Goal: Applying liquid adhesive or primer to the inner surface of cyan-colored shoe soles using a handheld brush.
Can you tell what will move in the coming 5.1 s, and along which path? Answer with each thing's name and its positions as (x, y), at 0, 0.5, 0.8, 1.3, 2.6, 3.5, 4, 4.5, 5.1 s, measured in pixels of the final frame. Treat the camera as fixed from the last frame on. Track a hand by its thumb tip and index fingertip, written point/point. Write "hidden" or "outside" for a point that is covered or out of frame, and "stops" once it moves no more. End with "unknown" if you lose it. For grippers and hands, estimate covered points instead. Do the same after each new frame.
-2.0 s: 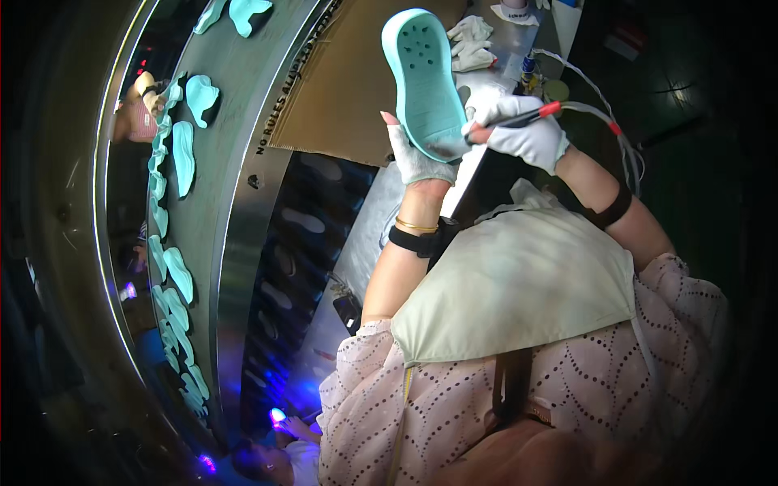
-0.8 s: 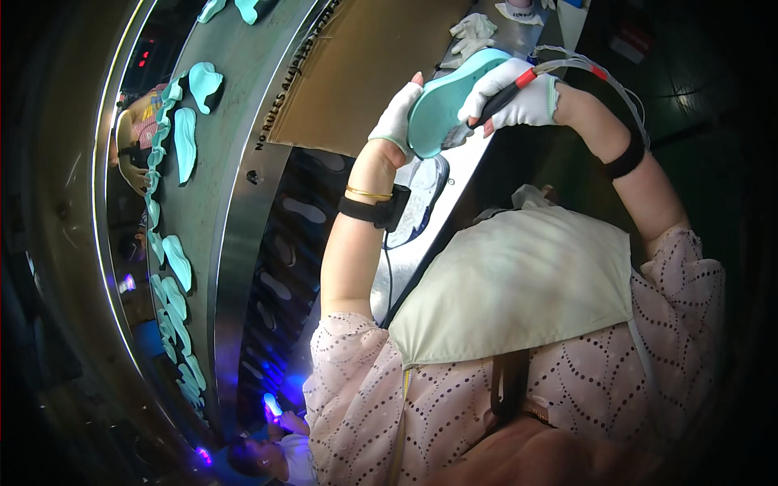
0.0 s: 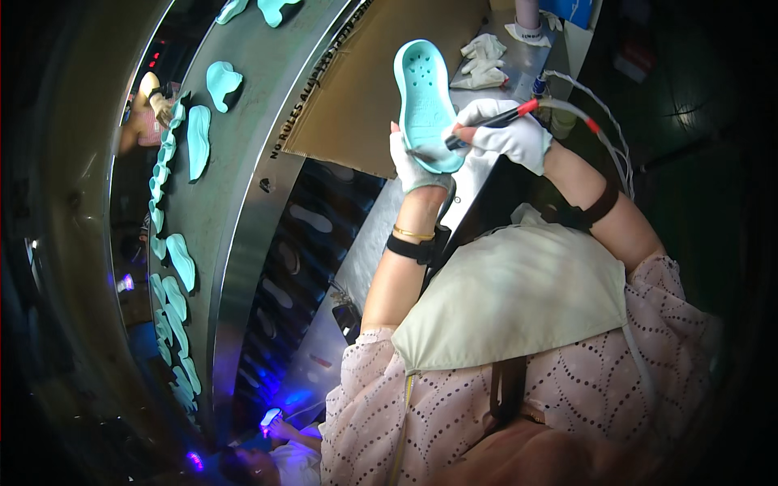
black and red glue brush with hose: (484, 125) (504, 120) (506, 114) (595, 105) (474, 171) (519, 206) (506, 218) (505, 228) (516, 209)
cyan shoe sole: (427, 107) (429, 110) (425, 94) (274, 2) hidden hidden hidden hidden hidden
cyan shoe sole: (275, 7) (275, 7) (275, 7) (275, 7) (455, 224) (449, 210) (410, 193) (445, 198) (446, 191)
left hand: (392, 124)/(428, 104) (390, 118)/(430, 105) (383, 107)/(422, 89) outside (377, 188)/(435, 160) (412, 212)/(465, 184) (368, 211)/(421, 157) (397, 183)/(462, 164) (417, 158)/(447, 160)
right hand: (467, 128)/(463, 127) (495, 140)/(489, 131) (498, 131)/(492, 126) (586, 96)/(577, 95) (450, 181)/(447, 164) (492, 213)/(489, 209) (479, 224)/(482, 217) (497, 258)/(493, 245) (500, 231)/(497, 224)

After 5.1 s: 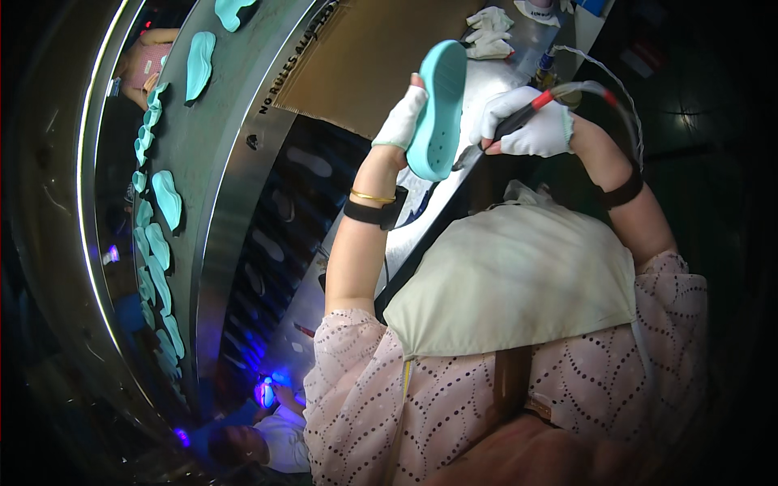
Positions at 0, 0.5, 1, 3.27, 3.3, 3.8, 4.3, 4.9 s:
black and red glue brush with hose: (511, 124) (512, 83) (479, 111) (476, 119) (472, 121) (471, 127) (491, 95) (469, 83)
cyan shoe sole: (438, 112) (437, 124) (433, 132) (420, 90) (419, 89) (440, 93) (429, 97) (409, 92)
left hand: (410, 78)/(438, 89) (403, 108)/(439, 94) (383, 123)/(436, 101) (359, 107)/(411, 84) (359, 107)/(410, 84) (388, 82)/(426, 85) (381, 88)/(417, 84) (371, 98)/(411, 81)
right hand: (494, 147)/(492, 138) (493, 83)/(489, 77) (458, 118)/(450, 108) (462, 130)/(459, 124) (458, 134)/(456, 125) (464, 148)/(453, 135) (480, 114)/(472, 102) (460, 93)/(454, 85)

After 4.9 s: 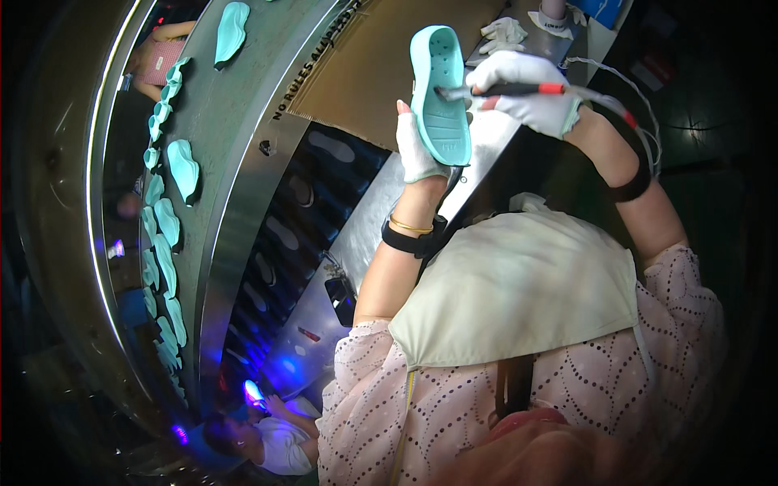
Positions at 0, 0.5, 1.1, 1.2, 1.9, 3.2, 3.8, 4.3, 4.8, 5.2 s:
black and red glue brush with hose: (504, 90) (515, 71) (593, 73) (595, 84) (499, 59) (436, 131) (468, 149) (448, 147) (453, 161) (454, 165)
cyan shoe sole: (440, 96) (432, 82) outside outside hidden hidden hidden hidden hidden hidden
cyan shoe sole: (231, 33) (231, 33) (231, 33) (231, 33) hidden (419, 185) (412, 182) (359, 172) (339, 160) (374, 147)
cyan shoe sole: hidden outside outside outside (189, 109) (196, 136) stops
left hand: (399, 100)/(442, 84) (386, 86)/(425, 67) outside outside (187, 124)/(179, 122) (344, 168)/(382, 133) (346, 181)/(397, 149) (324, 201)/(367, 135) (304, 186)/(354, 117) (319, 162)/(388, 108)
right hand: (494, 100)/(489, 91) (501, 82)/(494, 72) (601, 67)/(590, 59) (603, 72)/(593, 67) (506, 57)/(485, 45) (419, 149)/(410, 135) (457, 155)/(452, 154) (425, 158)/(426, 152) (433, 165)/(438, 166) (453, 190)/(439, 178)

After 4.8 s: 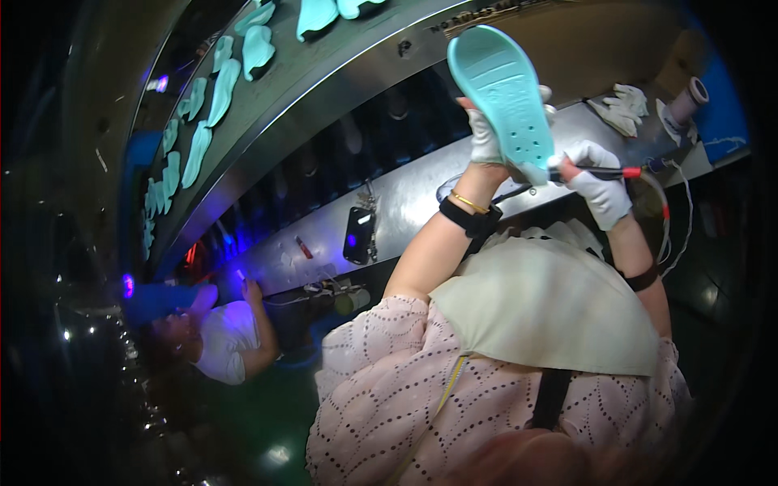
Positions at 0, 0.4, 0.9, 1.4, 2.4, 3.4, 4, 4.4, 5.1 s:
black and red glue brush with hose: (581, 174) (579, 177) (590, 176) (636, 157) (590, 177) (596, 182) (580, 185) (588, 181) (618, 164)
cyan shoe sole: (503, 104) (547, 118) (552, 138) (515, 109) (541, 153) (564, 127) (569, 147) (556, 158) (549, 147)
left hand: (455, 101)/(529, 83) (498, 92)/(555, 99) (538, 95)/(548, 110) (446, 71)/(519, 80) (495, 118)/(542, 120) (501, 114)/(554, 116) (516, 105)/(554, 131) (532, 115)/(552, 141) (503, 118)/(543, 130)
right hand: (565, 165)/(567, 168) (566, 195)/(563, 178) (566, 189)/(569, 182) (630, 163)/(631, 149) (566, 177)/(569, 169) (571, 176)/(572, 171) (559, 198)/(563, 182) (571, 201)/(571, 186) (602, 167)/(603, 155)

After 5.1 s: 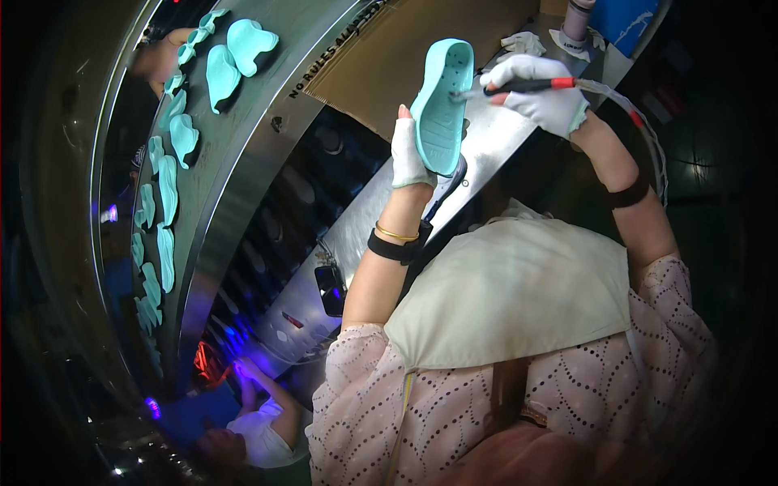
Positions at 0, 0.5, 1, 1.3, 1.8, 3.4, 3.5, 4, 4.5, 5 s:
black and red glue brush with hose: (517, 86) (508, 97) (552, 63) (574, 88) (513, 85) (470, 198) (468, 202) (455, 208) (444, 195) (445, 205)
cyan shoe sole: (442, 107) (438, 101) (435, 66) outside hidden hidden hidden hidden hidden hidden
cyan shoe sole: (250, 44) (250, 44) (250, 44) (250, 44) hidden (417, 225) (416, 224) (369, 190) (388, 195) (394, 204)
left hand: (400, 106)/(442, 98) (390, 112)/(437, 97) (378, 79)/(432, 58) outside (247, 70)/(250, 72) (363, 208)/(419, 185) (370, 211)/(422, 188) (338, 205)/(392, 150) (348, 169)/(411, 157) (369, 168)/(404, 158)
right hand: (504, 98)/(497, 86) (488, 96)/(493, 103) (568, 53)/(547, 53) (595, 72)/(573, 70) (517, 66)/(500, 64) (448, 208)/(446, 202) (447, 211)/(445, 204) (432, 214)/(430, 210) (428, 212)/(426, 203) (433, 229)/(430, 220)

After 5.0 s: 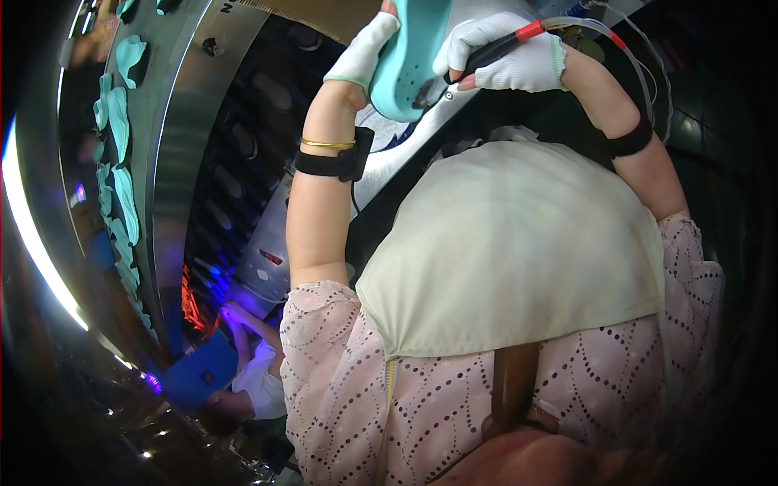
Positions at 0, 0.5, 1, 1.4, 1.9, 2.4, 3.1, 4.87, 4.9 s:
black and red glue brush with hose: (484, 56) (514, 6) (486, 7) (479, 62) (496, 82) (519, 74) (501, 75) (506, 10) outside
cyan shoe sole: (410, 51) (342, 13) (445, 64) (413, 56) (398, 49) (443, 43) (428, 53) (404, 64) (400, 63)
left hand: (370, 6)/(414, 6) (236, 52)/outside (393, 42)/(447, 25) (359, 44)/(412, 19) (340, 34)/(396, 9) (362, 28)/(426, 3) (374, 3)/(429, 8) (334, 56)/(403, 27) (336, 58)/(408, 30)
right hand: (468, 87)/(462, 75) (507, 16)/(486, 1) (444, 10)/(443, 2) (454, 70)/(446, 59) (459, 94)/(460, 88) (492, 72)/(491, 58) (493, 95)/(470, 60) outside outside

